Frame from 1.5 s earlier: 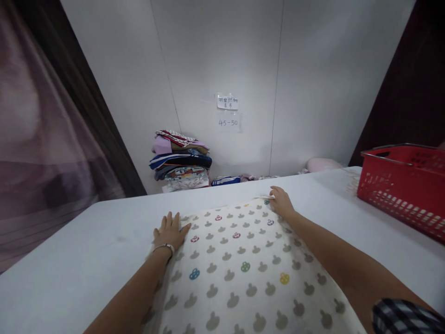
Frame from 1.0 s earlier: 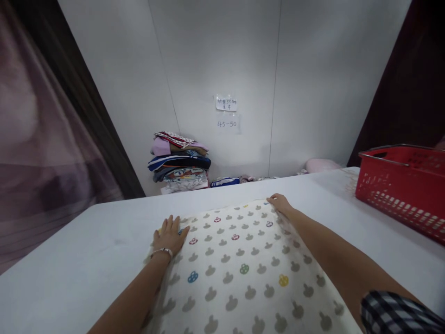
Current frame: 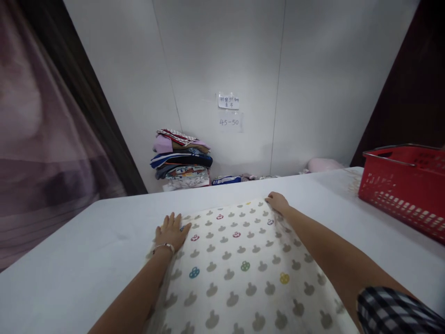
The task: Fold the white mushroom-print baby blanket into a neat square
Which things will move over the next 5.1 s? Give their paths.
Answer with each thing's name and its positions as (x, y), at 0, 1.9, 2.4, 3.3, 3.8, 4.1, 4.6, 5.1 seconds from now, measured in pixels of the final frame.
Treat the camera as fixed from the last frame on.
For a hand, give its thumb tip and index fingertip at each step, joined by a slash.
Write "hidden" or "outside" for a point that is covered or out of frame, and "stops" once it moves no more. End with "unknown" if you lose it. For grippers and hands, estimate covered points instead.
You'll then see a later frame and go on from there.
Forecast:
white mushroom-print baby blanket: (240, 257) (234, 290) (243, 312) (240, 314) (240, 316) (245, 329) (245, 331) (245, 326)
right hand: (268, 198)/(269, 199) outside/(384, 313) outside outside outside outside outside outside

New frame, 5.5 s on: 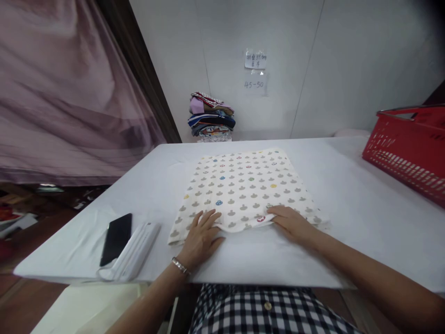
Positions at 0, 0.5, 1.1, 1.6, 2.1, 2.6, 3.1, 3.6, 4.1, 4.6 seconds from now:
left hand: (220, 235)/(219, 236) (216, 235)/(219, 238) (212, 234)/(215, 234) (212, 227)/(215, 226) (215, 236)/(216, 239) (215, 239)/(218, 242) (212, 243)/(218, 243) (190, 245)/(200, 238) (165, 252)/(177, 245) (208, 242)/(213, 237)
right hand: (276, 222)/(269, 223) (280, 235)/(275, 233) (277, 234)/(274, 229) (286, 221)/(280, 221) (289, 230)/(284, 230) (295, 234)/(290, 235) (301, 234)/(294, 233) (316, 233)/(303, 225) (334, 234)/(322, 224) (275, 239)/(266, 234)

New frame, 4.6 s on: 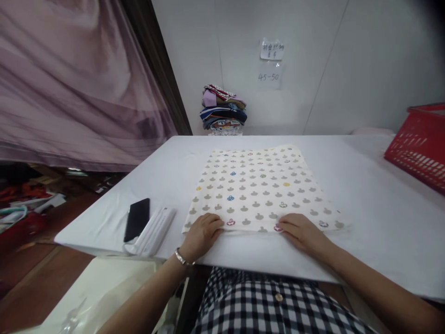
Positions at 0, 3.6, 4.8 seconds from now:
white mushroom-print baby blanket: (255, 181) (250, 178) (271, 170)
left hand: (220, 229)/(225, 225) (200, 163)/(197, 166) (262, 193)/(259, 194)
right hand: (285, 231)/(276, 226) (298, 161)/(298, 161) (327, 169)/(323, 164)

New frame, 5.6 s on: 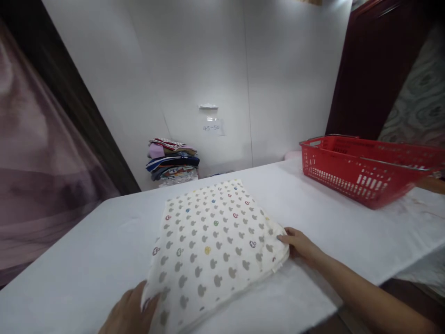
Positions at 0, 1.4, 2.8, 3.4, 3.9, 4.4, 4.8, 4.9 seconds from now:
left hand: (167, 286)/(158, 275) (273, 238)/(267, 232) (273, 236)/(273, 227) (281, 245)/(276, 233) (262, 224)/(258, 219) (282, 235)/(275, 231) (275, 236)/(270, 237) (265, 228)/(262, 228)

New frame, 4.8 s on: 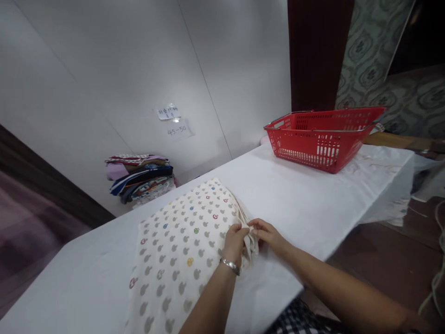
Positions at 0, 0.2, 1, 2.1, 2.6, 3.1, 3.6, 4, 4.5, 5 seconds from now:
white mushroom-print baby blanket: (186, 248) (186, 247) (185, 248) (185, 254) (188, 242) (194, 233) (194, 228) stops
left hand: (250, 228)/(246, 230) (238, 224)/(236, 225) (257, 237)/(254, 221) outside (209, 222)/(209, 225) (230, 198)/(228, 203) (225, 202)/(228, 193) (225, 197)/(228, 199) stops
right hand: (252, 233)/(249, 227) (252, 230)/(253, 223) (255, 225)/(254, 218) (267, 237)/(259, 223) (266, 243)/(254, 233) (265, 244)/(253, 237) (262, 243)/(253, 238) stops

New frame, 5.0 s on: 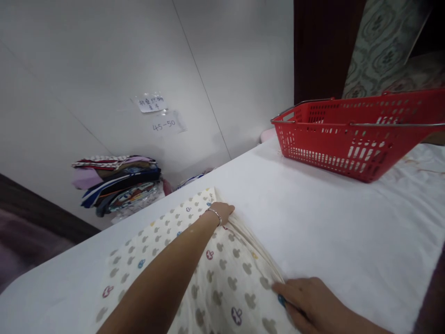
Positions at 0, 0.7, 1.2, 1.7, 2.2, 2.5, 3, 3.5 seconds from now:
left hand: (224, 221)/(230, 216) (230, 212)/(236, 212) (233, 216)/(238, 216) (235, 220)/(239, 220) (241, 221)/(243, 221) (240, 221)/(242, 213) (234, 230)/(235, 223) (219, 221)/(216, 221)

